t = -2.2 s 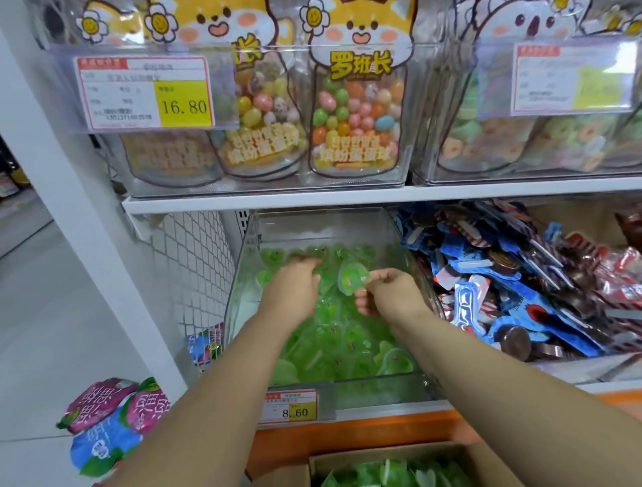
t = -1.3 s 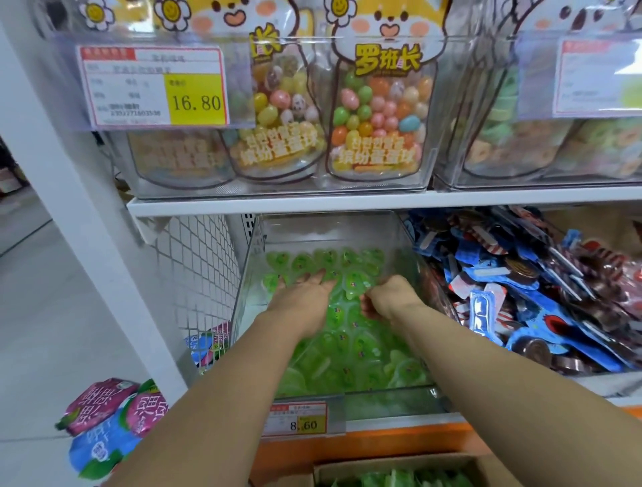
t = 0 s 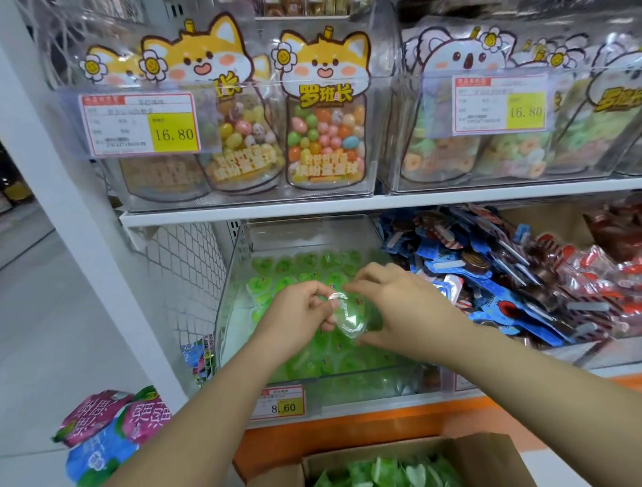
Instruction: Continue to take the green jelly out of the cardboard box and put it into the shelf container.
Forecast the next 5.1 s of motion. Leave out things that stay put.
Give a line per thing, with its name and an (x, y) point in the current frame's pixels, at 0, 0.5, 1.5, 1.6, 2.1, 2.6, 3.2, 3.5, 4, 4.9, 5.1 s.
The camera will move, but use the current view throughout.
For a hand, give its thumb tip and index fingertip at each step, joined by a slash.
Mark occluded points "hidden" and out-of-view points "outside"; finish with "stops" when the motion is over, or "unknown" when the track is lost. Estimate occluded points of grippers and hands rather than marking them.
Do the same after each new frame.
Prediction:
green heart-shaped jelly cup: (349, 313) (359, 311) (371, 310) (369, 310) (361, 261) (360, 268) hidden hidden hidden hidden hidden
left hand: (338, 300)/(340, 298) (359, 315)/(360, 278) (385, 325)/(380, 294) (379, 321)/(377, 291) (373, 267)/(367, 251) (376, 279)/(358, 257) (363, 306)/(368, 271) (358, 305)/(365, 269) (352, 308)/(343, 268) (327, 293)/(326, 262) (272, 300)/(286, 283)
right hand: (348, 331)/(335, 277) (367, 348)/(364, 300) (369, 338)/(377, 303) (371, 336)/(377, 301) (402, 326)/(398, 306) (404, 322)/(400, 307) (404, 322)/(400, 311) (403, 322)/(399, 311) (400, 326)/(400, 311) (387, 322)/(387, 310) (326, 326)/(321, 312)

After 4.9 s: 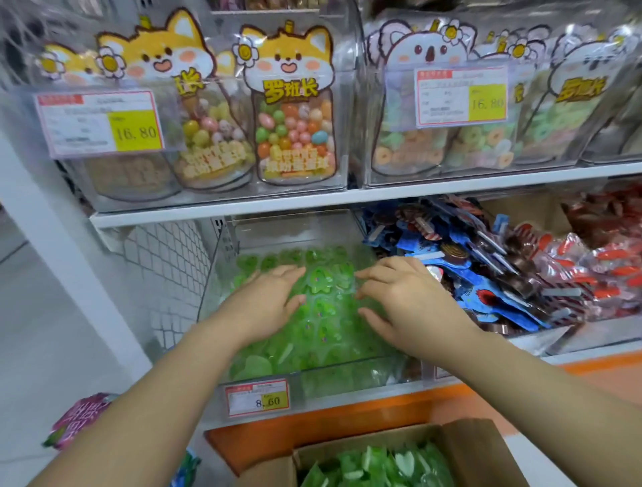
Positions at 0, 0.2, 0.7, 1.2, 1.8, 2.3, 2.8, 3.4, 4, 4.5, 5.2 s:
green heart-shaped jelly cup: hidden hidden (266, 334) (242, 301) (250, 300) (237, 309) stops
left hand: (305, 289)/(305, 259) (247, 299)/(261, 282) (204, 309)/(221, 291) (220, 297)/(230, 295) (211, 302)/(217, 271) (190, 310)/(202, 284) stops
right hand: (364, 316)/(363, 304) (303, 323)/(300, 309) (254, 344)/(258, 323) (263, 316)/(264, 308) (269, 297)/(270, 302) (249, 310)/(249, 312) (248, 312)/(248, 313) (250, 313)/(249, 314) (251, 309)/(249, 310) (226, 291)/(243, 276) (232, 294)/(234, 276)

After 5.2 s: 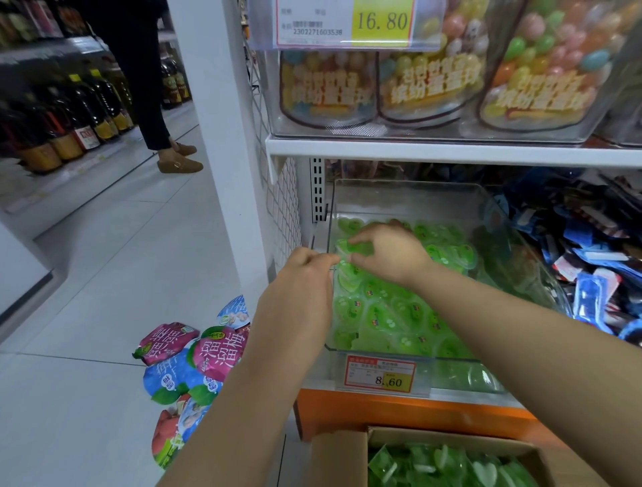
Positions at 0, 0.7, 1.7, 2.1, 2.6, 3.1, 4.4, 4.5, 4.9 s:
green heart-shaped jelly cup: hidden hidden (423, 293) (438, 272) (391, 283) (379, 279) (375, 271) stops
left hand: (326, 262)/(339, 240) (325, 263)/(338, 240) (418, 278)/(417, 272) (437, 290)/(433, 294) (339, 273)/(357, 273) (339, 281)/(351, 269) (459, 481)/(471, 470) outside/(457, 486) outside
right hand: (345, 256)/(344, 238) (355, 286)/(347, 255) (430, 276)/(416, 287) (442, 289)/(457, 294) (411, 282)/(416, 283) (397, 279)/(397, 280) outside outside outside

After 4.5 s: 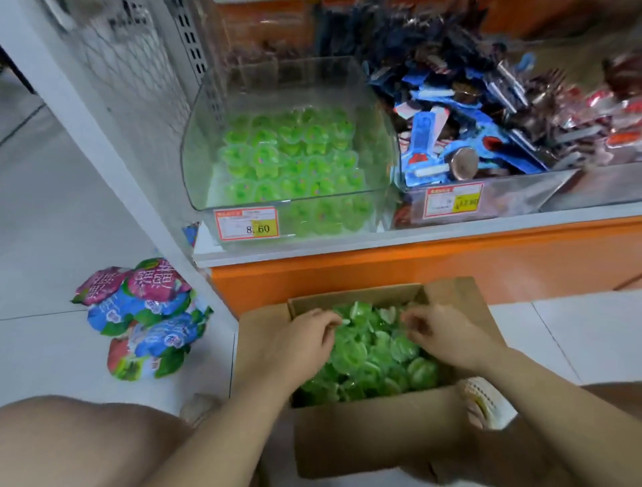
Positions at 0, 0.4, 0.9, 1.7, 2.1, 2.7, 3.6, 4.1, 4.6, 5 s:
handful of green jelly cups: hidden hidden (357, 352) (355, 346) (353, 346) (352, 349) (341, 349) (346, 254) (285, 161) (280, 190)
handful of green jelly cups: hidden hidden (386, 357) (391, 354) (390, 356) (389, 354) (397, 345) (424, 263) (322, 137) (321, 169)
left hand: (335, 324)/(347, 313) (347, 380)/(336, 339) (362, 360)/(356, 312) (363, 360)/(358, 325) (365, 372)/(357, 326) (361, 361)/(349, 321) (348, 354)/(344, 333) (359, 271)/(359, 240) (294, 176)/(291, 151) (289, 206)/(284, 199)
right hand: (406, 330)/(398, 322) (420, 381)/(398, 341) (383, 379)/(376, 334) (385, 382)/(379, 340) (379, 380)/(377, 349) (387, 378)/(381, 330) (397, 374)/(389, 322) (405, 296)/(406, 230) (316, 169)/(309, 106) (321, 195)/(308, 151)

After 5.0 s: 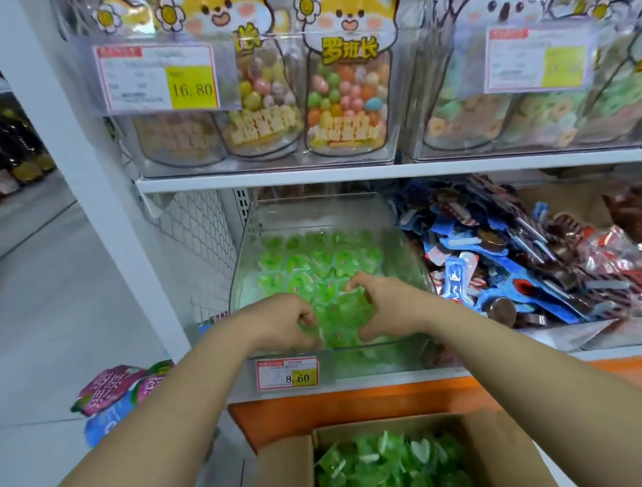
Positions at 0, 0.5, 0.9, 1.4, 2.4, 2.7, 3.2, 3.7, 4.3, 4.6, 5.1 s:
green heart-shaped jelly cup: hidden hidden (350, 273) (322, 268) (326, 284) (327, 285) (326, 285) (326, 282) hidden hidden hidden
green heart-shaped jelly cup: hidden hidden hidden hidden hidden hidden hidden hidden (346, 282) (334, 270) (347, 296)
left hand: (322, 342)/(315, 329) (330, 322)/(322, 314) (328, 309)/(323, 302) (310, 265)/(306, 264) (280, 305)/(307, 276) (281, 304)/(307, 275) (279, 306)/(307, 276) (323, 314)/(342, 302) (354, 301)/(352, 254) (343, 282)/(341, 241) (341, 285)/(345, 276)
right hand: (355, 334)/(340, 285) (346, 293)/(355, 271) (352, 255)/(353, 268) (333, 266)/(337, 264) (346, 287)/(339, 280) (344, 291)/(338, 276) (343, 289)/(342, 280) (394, 293)/(375, 288) (342, 273)/(349, 276) (339, 248)/(344, 270) (346, 303)/(343, 275)

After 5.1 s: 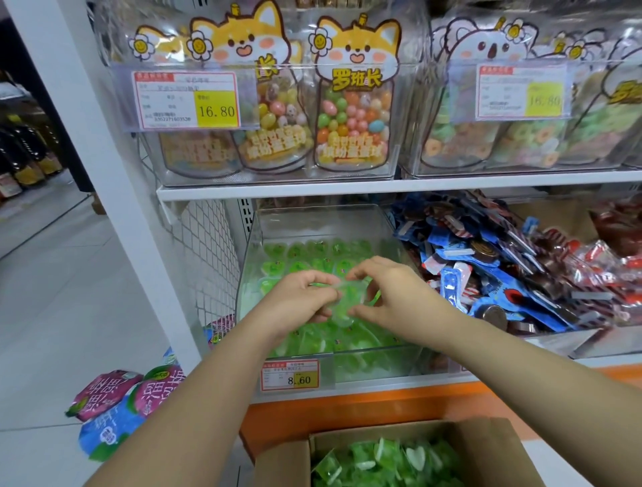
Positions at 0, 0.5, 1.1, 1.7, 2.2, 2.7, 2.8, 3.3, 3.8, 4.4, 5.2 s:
green heart-shaped jelly cup: (347, 301) (342, 305) (347, 280) (352, 275) (350, 290) (352, 290) (351, 289) (351, 289) hidden hidden hidden
green heart-shaped jelly cup: hidden hidden hidden hidden hidden hidden hidden (354, 322) (386, 318) (399, 291) (382, 275)
left hand: (342, 291)/(346, 282) (345, 297)/(343, 288) (340, 270)/(338, 284) (321, 282)/(325, 276) (302, 301)/(330, 275) (302, 298)/(332, 274) (312, 300)/(333, 282) (338, 297)/(341, 292) (374, 310)/(381, 297) (410, 316)/(394, 253) (394, 293)/(382, 250)
right hand: (346, 308)/(343, 281) (354, 309)/(356, 292) (359, 269)/(350, 264) (371, 279)/(368, 274) (365, 300)/(363, 294) (352, 298)/(364, 298) (354, 313)/(366, 296) (365, 308)/(371, 311) (407, 305)/(393, 289) (413, 296)/(409, 283) (421, 299)/(417, 273)

